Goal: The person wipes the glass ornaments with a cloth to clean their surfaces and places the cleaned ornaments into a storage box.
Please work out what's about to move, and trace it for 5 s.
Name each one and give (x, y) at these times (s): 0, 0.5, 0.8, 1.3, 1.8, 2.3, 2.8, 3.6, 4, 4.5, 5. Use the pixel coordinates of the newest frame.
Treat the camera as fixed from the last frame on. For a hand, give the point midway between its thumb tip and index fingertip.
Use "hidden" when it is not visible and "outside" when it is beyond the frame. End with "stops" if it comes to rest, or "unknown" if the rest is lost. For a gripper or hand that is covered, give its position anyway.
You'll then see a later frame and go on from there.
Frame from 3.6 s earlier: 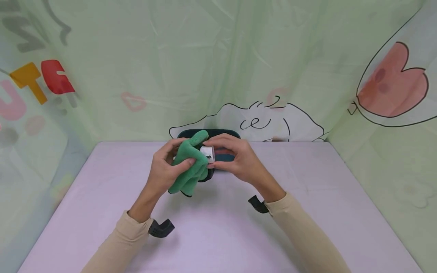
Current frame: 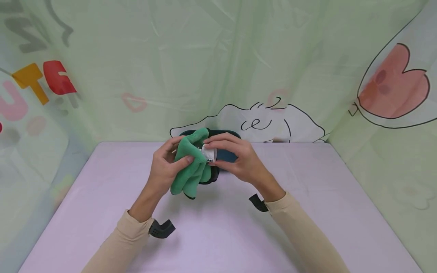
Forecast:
left hand: (202, 147) (203, 149) (202, 148) (203, 149) (205, 153) (209, 156) (204, 152) (199, 145) (200, 146) (203, 148) (199, 145)
right hand: (219, 156) (221, 153) (219, 156) (219, 155) (219, 151) (219, 150) (218, 154) (218, 152) (217, 154) (220, 146) (218, 146)

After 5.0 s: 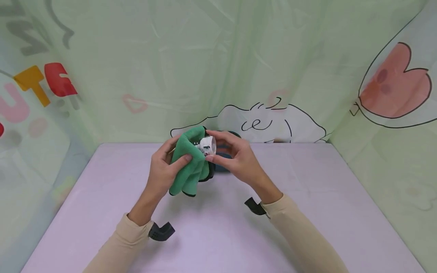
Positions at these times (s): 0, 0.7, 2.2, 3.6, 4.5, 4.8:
glass ornament with white base: (206, 146) (207, 143) (208, 148) (206, 147) (209, 156) (208, 150)
right hand: (218, 146) (217, 145) (218, 151) (218, 150) (222, 159) (219, 153)

